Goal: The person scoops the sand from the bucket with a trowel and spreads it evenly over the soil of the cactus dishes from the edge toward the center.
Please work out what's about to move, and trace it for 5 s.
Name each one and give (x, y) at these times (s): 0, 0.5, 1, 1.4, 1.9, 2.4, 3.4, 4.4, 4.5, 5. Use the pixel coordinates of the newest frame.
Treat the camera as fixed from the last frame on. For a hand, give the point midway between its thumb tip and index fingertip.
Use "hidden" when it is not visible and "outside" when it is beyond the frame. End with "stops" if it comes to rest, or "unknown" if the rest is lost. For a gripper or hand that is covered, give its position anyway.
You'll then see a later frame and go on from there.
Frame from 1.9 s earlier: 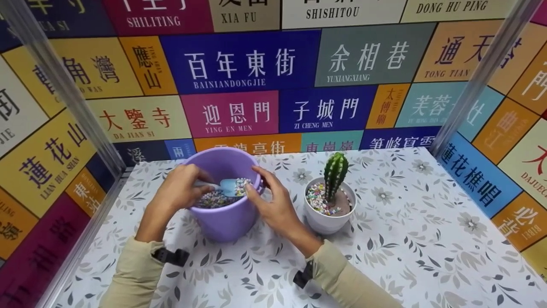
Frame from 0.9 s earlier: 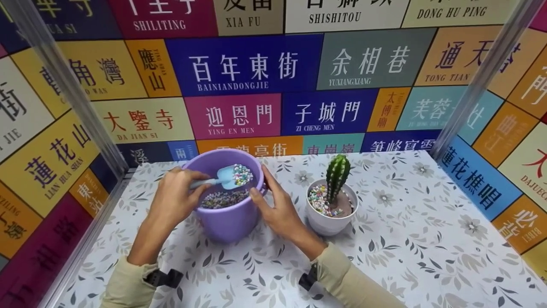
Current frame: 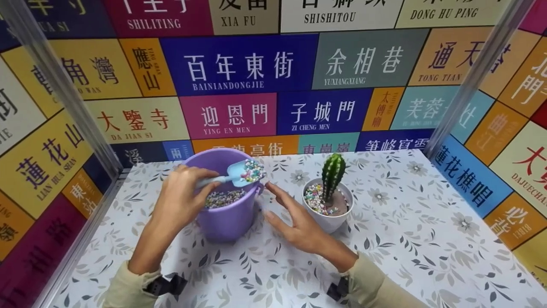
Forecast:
light blue trowel: (237, 175) (260, 184) (277, 188) (289, 194) (295, 199) stops
left hand: (224, 176) (248, 185) (269, 188) (281, 193) (289, 196) (290, 197) (286, 196) stops
right hand: (275, 194) (332, 191) (352, 179) (343, 191) (340, 196) (340, 196) (336, 197) (332, 199) stops

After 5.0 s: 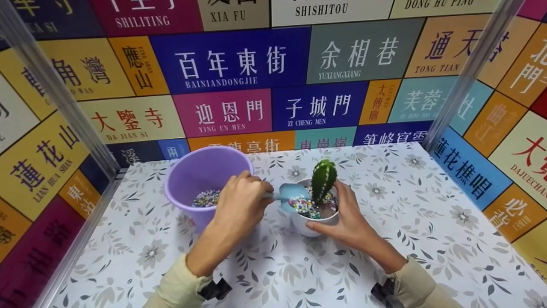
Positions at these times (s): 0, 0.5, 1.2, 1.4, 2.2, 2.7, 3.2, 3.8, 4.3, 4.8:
light blue trowel: (287, 197) (282, 192) (276, 188) (277, 186) (281, 182) (284, 192) (285, 193) (277, 185) (250, 175) (220, 170)
left hand: (278, 192) (274, 188) (267, 181) (268, 178) (269, 175) (273, 186) (276, 187) (264, 182) (235, 179) (207, 175)
right hand: (328, 195) (328, 194) (328, 194) (327, 195) (326, 195) (326, 195) (328, 195) (330, 191) (340, 174) (282, 193)

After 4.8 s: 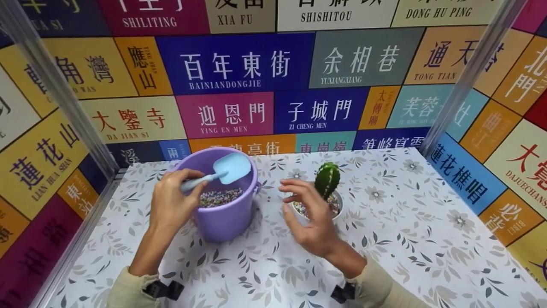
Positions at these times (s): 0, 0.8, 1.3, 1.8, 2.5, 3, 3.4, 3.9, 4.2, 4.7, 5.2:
light blue trowel: (224, 171) (225, 176) (215, 186) (206, 192) (213, 197) (220, 198) (223, 192) (214, 190) (212, 196) (216, 201) (220, 199)
left hand: (211, 175) (212, 177) (206, 182) (202, 179) (206, 190) (216, 194) (215, 187) (205, 184) (203, 187) (214, 200) (216, 193)
right hand: (287, 194) (250, 174) stops

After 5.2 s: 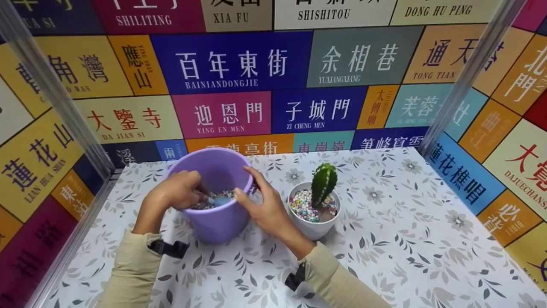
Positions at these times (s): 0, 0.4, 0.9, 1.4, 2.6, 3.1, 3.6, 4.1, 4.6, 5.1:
light blue trowel: (216, 200) (219, 193) (220, 185) (218, 180) (243, 185) (261, 195) (276, 206) stops
left hand: (212, 194) (213, 188) (207, 185) (203, 182) (228, 188) (248, 195) (264, 203) stops
right hand: (246, 174) (247, 174) (252, 172) (253, 178) (312, 214) (337, 194) (330, 198) stops

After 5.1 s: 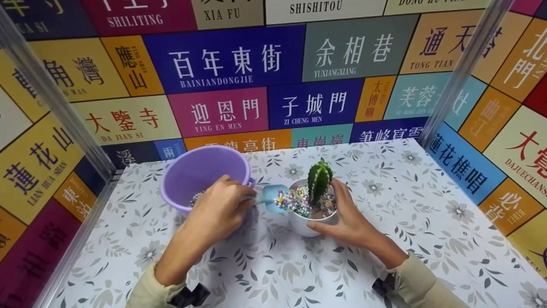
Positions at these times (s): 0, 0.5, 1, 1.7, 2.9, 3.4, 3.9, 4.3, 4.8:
light blue trowel: (272, 198) (283, 207) (293, 209) (285, 203) (288, 192) (274, 183) (240, 166) (217, 167) (215, 178)
left hand: (259, 196) (271, 202) (281, 204) (275, 198) (277, 187) (261, 180) (224, 169) (201, 173) (200, 178)

